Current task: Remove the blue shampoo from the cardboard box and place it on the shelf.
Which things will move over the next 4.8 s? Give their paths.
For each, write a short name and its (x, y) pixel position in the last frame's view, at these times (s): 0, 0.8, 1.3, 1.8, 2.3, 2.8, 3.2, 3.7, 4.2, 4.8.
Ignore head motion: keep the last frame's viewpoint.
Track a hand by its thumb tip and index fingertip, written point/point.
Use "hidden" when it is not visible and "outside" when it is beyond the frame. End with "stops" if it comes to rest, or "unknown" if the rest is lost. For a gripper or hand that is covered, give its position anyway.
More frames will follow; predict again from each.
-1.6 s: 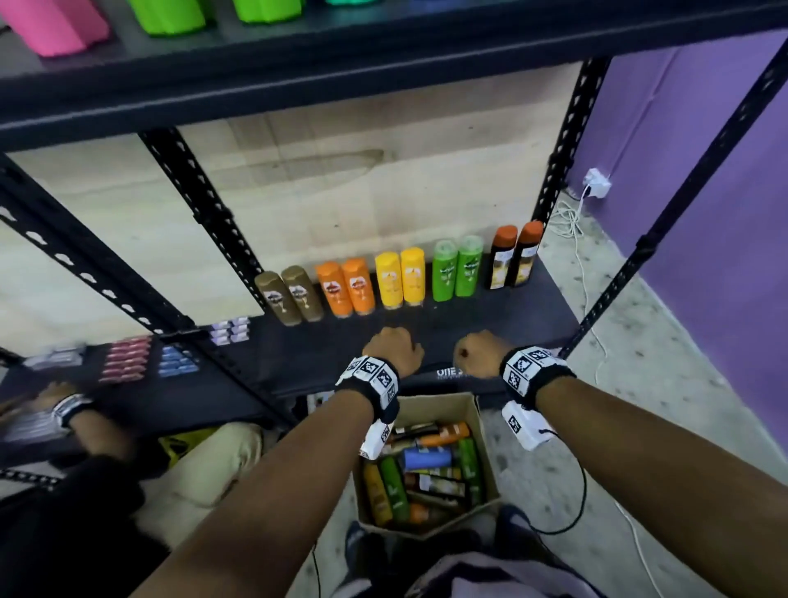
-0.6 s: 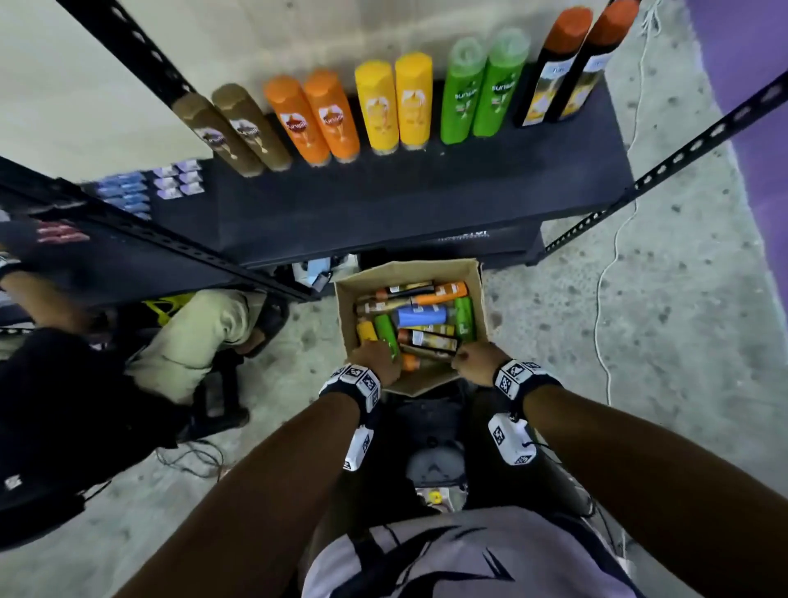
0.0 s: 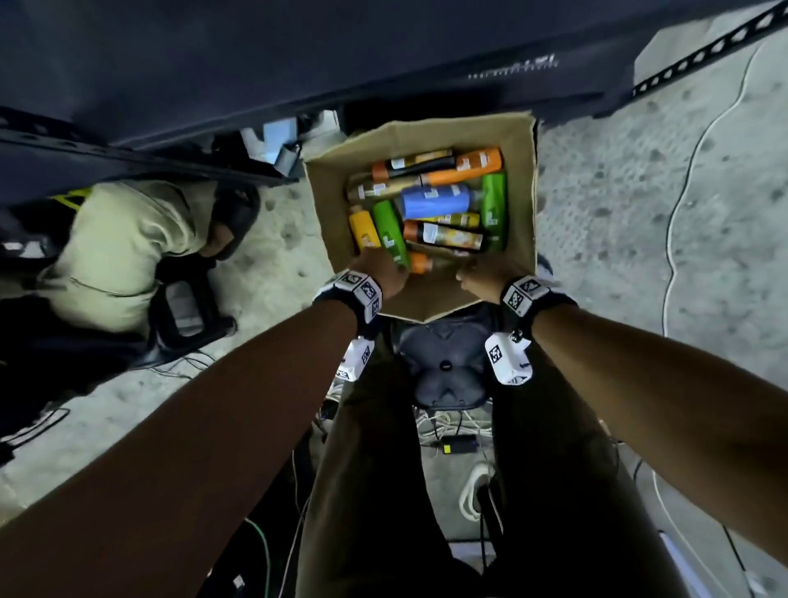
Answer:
blue pump shampoo bottle: (437, 201) (437, 201) (442, 200) (441, 213) (440, 225) (435, 232) (440, 254) (440, 288) (468, 329) (697, 178)
left hand: (403, 269)/(384, 275) (424, 204)/(409, 188) (426, 203)/(413, 191) (436, 222)/(420, 214) (432, 221)/(421, 235) (436, 220)/(432, 227) (438, 244)/(435, 242) (438, 276)/(432, 265) (469, 317)/(454, 296) (718, 152)/(657, 77)
right hand: (465, 270)/(465, 278) (450, 206)/(455, 208) (444, 190)/(449, 202) (452, 197)/(453, 202) (445, 217)/(438, 220) (439, 226)/(431, 224) (447, 244)/(440, 240) (451, 276)/(446, 262) (486, 314)/(478, 290) outside

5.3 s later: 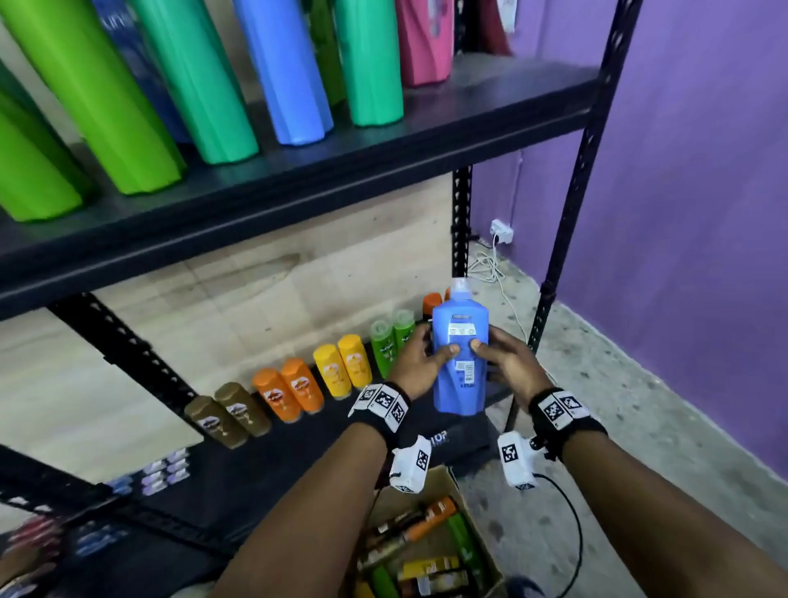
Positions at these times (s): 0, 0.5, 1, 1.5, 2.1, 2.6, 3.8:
blue pump shampoo bottle: (461, 353) (505, 249) (540, 21) outside outside outside outside
green shampoo bottle: (383, 582) (385, 529) (390, 429) (402, 170) (390, 179) hidden hidden
black shampoo bottle with orange cap: (437, 583) (441, 527) (449, 421) (469, 154) (455, 165) hidden hidden
left hand: (456, 347)/(445, 329) (494, 241)/(480, 208) (516, 27)/outside outside outside outside (434, 114)/(437, 112)
right hand: (472, 344)/(469, 327) (519, 238)/(515, 213) (561, 9)/outside outside outside outside (473, 154)/(460, 152)

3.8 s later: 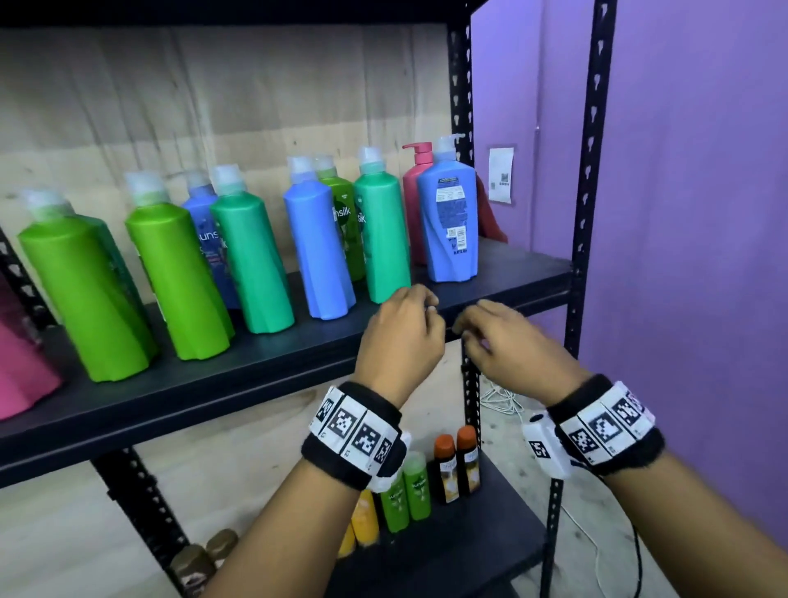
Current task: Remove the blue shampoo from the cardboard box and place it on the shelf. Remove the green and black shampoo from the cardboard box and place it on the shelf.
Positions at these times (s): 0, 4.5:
left hand: (433, 309)/(436, 306) outside
right hand: (467, 335)/(457, 330) outside

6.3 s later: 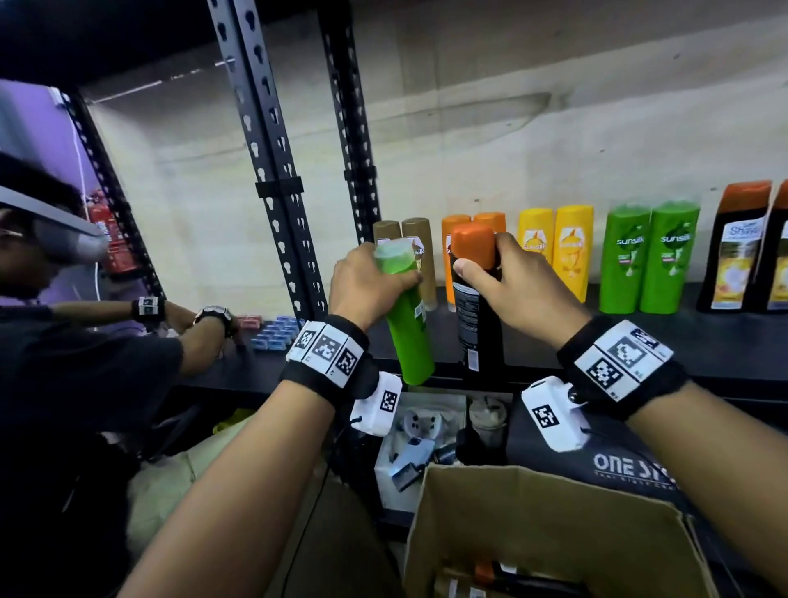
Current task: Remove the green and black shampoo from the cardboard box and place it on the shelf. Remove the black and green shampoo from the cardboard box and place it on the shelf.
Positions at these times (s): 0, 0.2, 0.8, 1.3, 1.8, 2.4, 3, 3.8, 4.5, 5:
green shampoo bottle: (405, 313) (400, 301) (394, 300) (395, 291) (395, 291) (383, 280) (382, 276) (383, 286) stops
black shampoo bottle with orange cap: (477, 302) (460, 292) (437, 295) (439, 292) (436, 291) (415, 284) (412, 280) (416, 291) stops
left hand: (419, 271)/(390, 263) (414, 263)/(388, 254) (408, 264)/(385, 257) (417, 328)/(398, 327) (415, 326)/(394, 322) (400, 311)/(380, 307) (398, 317)/(376, 303) (437, 338)/(434, 335) (501, 505)/(487, 511) (499, 575)/(492, 567)
right hand: (459, 262)/(481, 259) (451, 255)/(470, 252) (426, 266)/(444, 257) (436, 330)/(452, 302) (435, 329)/(449, 306) (414, 321)/(427, 299) (413, 328)/(427, 303) (461, 382)/(454, 370) (527, 513)/(536, 529) (569, 581)/(582, 593)

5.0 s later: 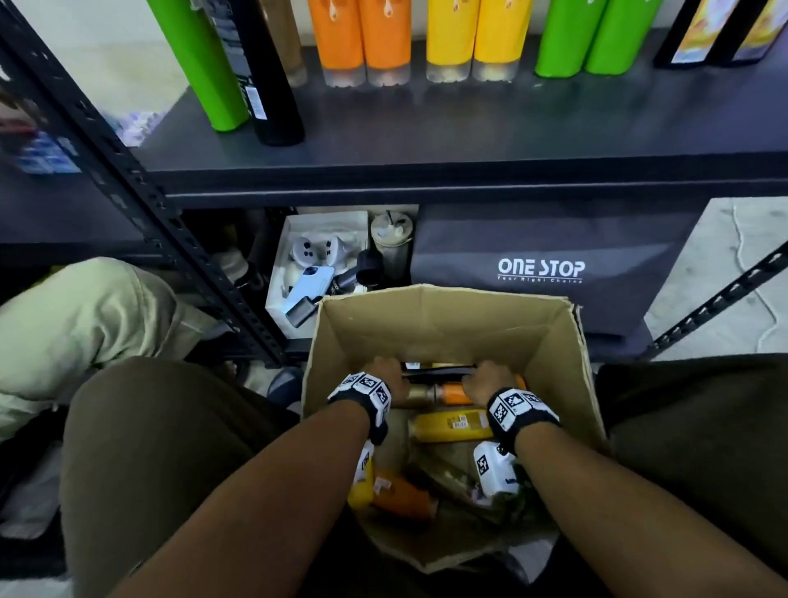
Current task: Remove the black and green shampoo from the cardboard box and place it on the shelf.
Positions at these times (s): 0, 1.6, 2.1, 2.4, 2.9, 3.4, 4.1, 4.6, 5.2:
black shampoo bottle with orange cap: (436, 371) (440, 370) (464, 377) (460, 374) (431, 365) (424, 374) (427, 377) (427, 370) (423, 352)
green shampoo bottle: hidden hidden (497, 420) (492, 418) (487, 427) (493, 418) (500, 395) (499, 387) (479, 372)
left hand: (403, 382)/(397, 375) (416, 395)/(400, 366) (425, 395)/(424, 379) (427, 391)/(415, 386) (428, 365)/(407, 355) (434, 361)/(405, 370) (440, 385)/(427, 385) (441, 380)/(430, 368) (438, 360)/(427, 354)

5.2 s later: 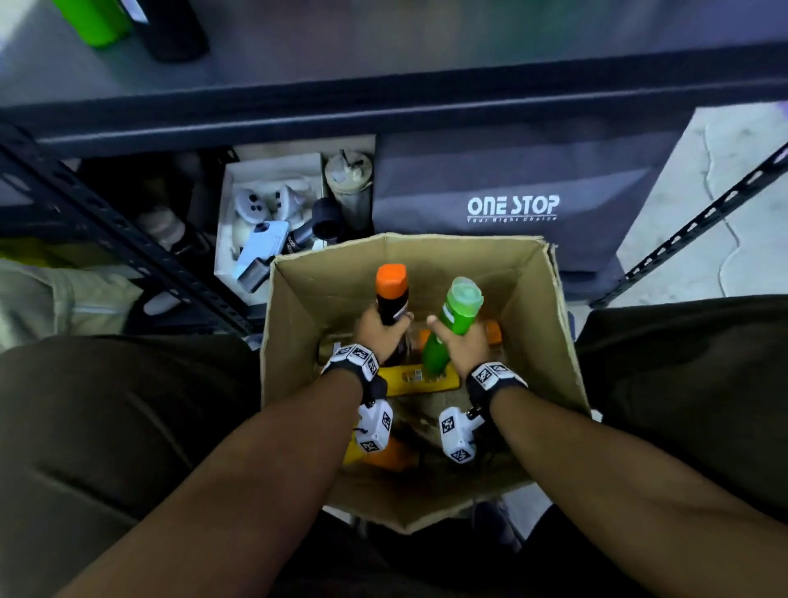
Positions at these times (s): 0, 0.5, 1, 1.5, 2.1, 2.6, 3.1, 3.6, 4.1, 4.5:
black shampoo bottle with orange cap: (393, 308) (363, 271) (313, 174) outside outside outside outside outside outside outside
green shampoo bottle: (451, 327) (424, 283) (417, 201) outside outside outside outside outside outside outside
left hand: (409, 316)/(397, 310) (381, 268)/(374, 262) (343, 163)/(330, 158) outside outside outside outside outside outside outside
right hand: (429, 320)/(441, 325) (403, 259)/(423, 244) (393, 144)/(410, 135) outside outside outside outside outside outside outside

